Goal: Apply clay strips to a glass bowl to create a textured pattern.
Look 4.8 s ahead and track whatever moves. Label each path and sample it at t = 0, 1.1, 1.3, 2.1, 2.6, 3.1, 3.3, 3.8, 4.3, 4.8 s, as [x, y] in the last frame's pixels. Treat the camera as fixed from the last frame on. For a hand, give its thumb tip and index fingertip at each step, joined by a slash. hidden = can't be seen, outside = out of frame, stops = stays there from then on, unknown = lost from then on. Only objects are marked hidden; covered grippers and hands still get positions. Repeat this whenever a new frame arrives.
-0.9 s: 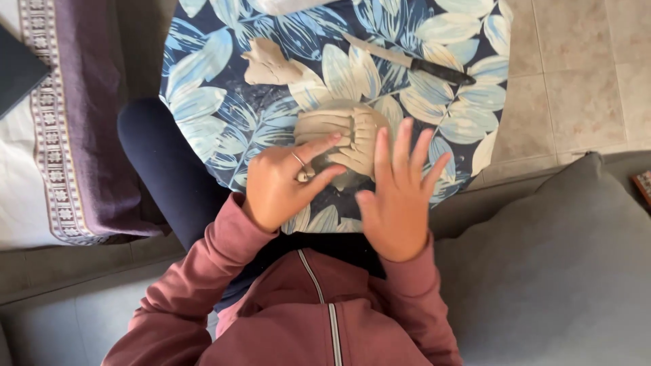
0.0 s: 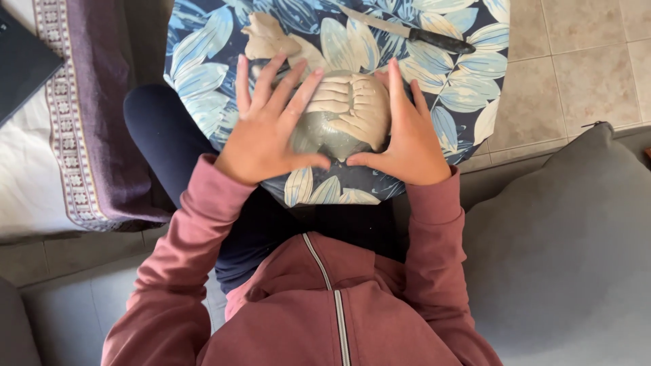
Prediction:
left hand: [339, 172]/[319, 70] [350, 171]/[365, 94] [360, 176]/[356, 102] [375, 186]/[366, 137] [367, 179]/[367, 140] [356, 177]/[342, 137] [357, 177]/[343, 135] stops
right hand: [344, 167]/[391, 63] [366, 152]/[388, 110] [372, 147]/[390, 105] [367, 149]/[364, 97] [384, 154]/[350, 113] [394, 134]/[368, 99] [390, 144]/[357, 116] [376, 162]/[360, 128] [359, 165]/[356, 125] [383, 169]/[376, 131]

